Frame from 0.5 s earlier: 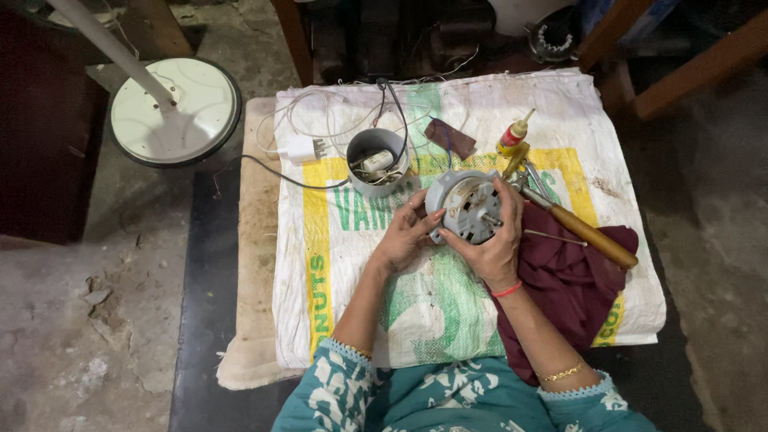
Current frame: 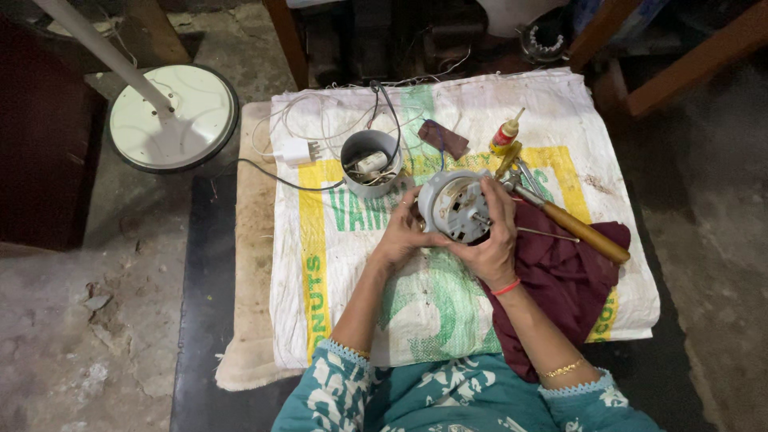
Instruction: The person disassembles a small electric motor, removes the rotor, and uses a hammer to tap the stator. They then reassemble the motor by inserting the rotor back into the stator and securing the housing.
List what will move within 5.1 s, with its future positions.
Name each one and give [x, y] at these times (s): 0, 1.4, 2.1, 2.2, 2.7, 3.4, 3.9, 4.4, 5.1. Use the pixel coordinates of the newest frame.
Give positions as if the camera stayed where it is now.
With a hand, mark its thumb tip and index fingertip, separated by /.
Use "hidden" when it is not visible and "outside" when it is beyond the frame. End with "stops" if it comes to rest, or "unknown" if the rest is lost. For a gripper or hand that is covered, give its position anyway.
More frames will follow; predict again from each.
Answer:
thin metal rod: [548, 234] [548, 234] [548, 234] [548, 234] [548, 234] hidden hidden [478, 218] [509, 219]
left hand: [445, 243]/[431, 187] [467, 245]/[427, 174] [464, 250]/[432, 181] [458, 251]/[436, 182] [458, 251]/[434, 180] [448, 222]/[426, 186] stops
right hand: [437, 237]/[486, 180] [483, 191]/[503, 166] [505, 177]/[488, 174] [501, 175]/[472, 179] [482, 169]/[467, 178] [534, 197]/[541, 191] [559, 229]/[567, 224] [481, 222]/[485, 218] [516, 220]/[521, 220]

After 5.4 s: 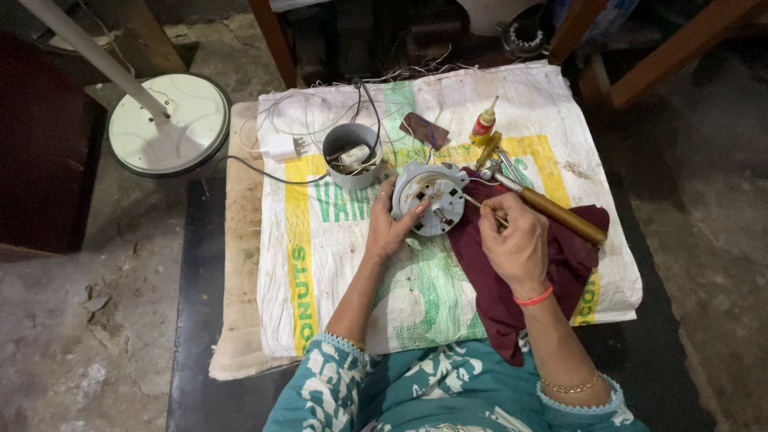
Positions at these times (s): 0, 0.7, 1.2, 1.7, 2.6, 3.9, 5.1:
round grey electric motor: [430, 199] [430, 199] [431, 200] [432, 199] [438, 214] [438, 202] [440, 202]
thin metal rod: [482, 208] [475, 218] [466, 209] [470, 211] [468, 242] [464, 212] [462, 216]
left hand: [423, 206]/[402, 179] [424, 207]/[403, 177] [427, 212]/[402, 178] [433, 216]/[407, 180] [440, 234]/[429, 179] [443, 217]/[420, 162] [448, 224]/[446, 176]
right hand: [483, 206]/[488, 207] [471, 217]/[476, 215] [466, 212]/[473, 214] [467, 207]/[478, 216] [465, 240]/[468, 240] [469, 218]/[472, 221] [466, 214]/[464, 230]

